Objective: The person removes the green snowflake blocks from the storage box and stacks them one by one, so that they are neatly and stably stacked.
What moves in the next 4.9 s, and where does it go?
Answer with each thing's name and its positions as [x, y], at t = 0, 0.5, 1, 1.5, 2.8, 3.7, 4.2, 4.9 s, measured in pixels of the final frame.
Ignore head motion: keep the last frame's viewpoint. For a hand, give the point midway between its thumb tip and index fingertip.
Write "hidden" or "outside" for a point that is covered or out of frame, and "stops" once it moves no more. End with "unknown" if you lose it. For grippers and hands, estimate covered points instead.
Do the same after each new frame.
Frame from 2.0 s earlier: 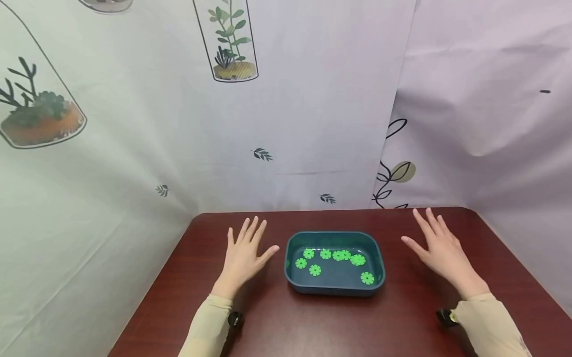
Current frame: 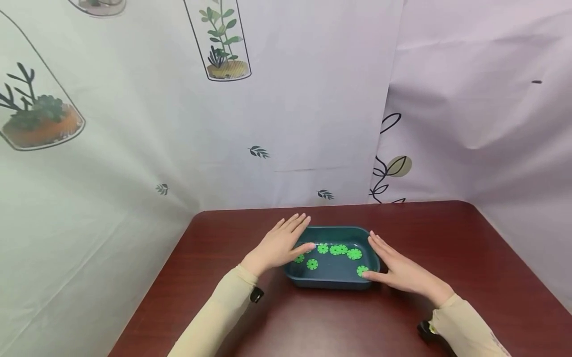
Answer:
green snowflake block: [356, 254] [356, 254] [356, 254] [356, 254] [356, 256] [361, 258] [360, 257] [339, 229]
left hand: [308, 235] [334, 221] [354, 242] [356, 254] [354, 261] [359, 263] [358, 261] [337, 228]

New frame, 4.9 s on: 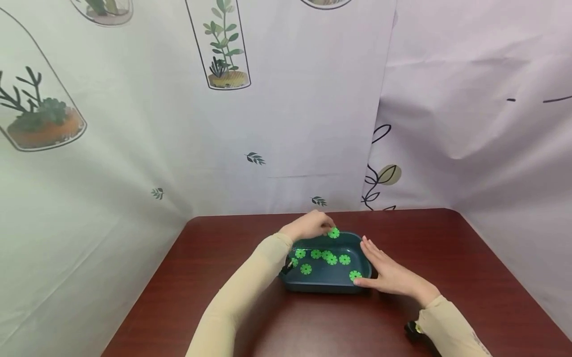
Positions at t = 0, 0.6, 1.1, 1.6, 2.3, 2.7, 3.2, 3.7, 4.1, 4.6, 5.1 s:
green snowflake block: [333, 233] [287, 210] [258, 218] [257, 230] stops
left hand: [331, 232] [282, 209] [251, 219] [248, 231] [246, 233] [247, 233] [249, 231] [275, 211] [316, 208] [343, 225] [350, 244]

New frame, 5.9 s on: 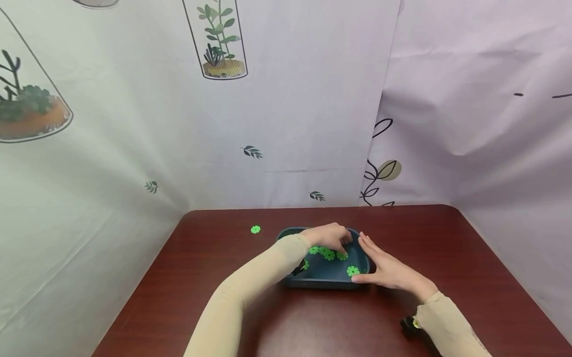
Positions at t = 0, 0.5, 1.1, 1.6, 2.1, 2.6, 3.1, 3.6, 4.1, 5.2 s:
green snowflake block: [342, 255] [343, 255] [343, 257] [342, 259] [336, 259] [335, 241] [304, 216] [267, 213] [258, 223] [256, 228]
left hand: [348, 252] [346, 257] [344, 262] [342, 264] [336, 259] [334, 239] [299, 213] [260, 211] [249, 221] [247, 228]

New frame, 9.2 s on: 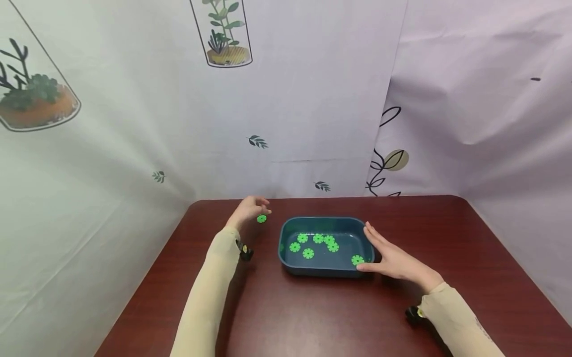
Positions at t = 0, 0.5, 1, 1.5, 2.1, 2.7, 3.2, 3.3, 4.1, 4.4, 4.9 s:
left hand: [264, 209] [307, 205] [332, 223] [335, 238] [332, 248] [330, 253] [330, 253] [332, 253] [330, 258] [330, 253] [329, 240]

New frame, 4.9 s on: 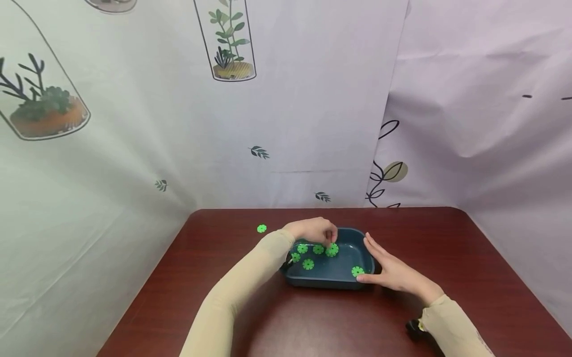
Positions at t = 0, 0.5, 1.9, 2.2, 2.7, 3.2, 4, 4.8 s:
green snowflake block: [333, 249] [328, 234] [270, 208] [264, 213] [262, 223] stops
left hand: [329, 249] [323, 233] [264, 206] [257, 212] [254, 222] [254, 224] [253, 225] [258, 228]

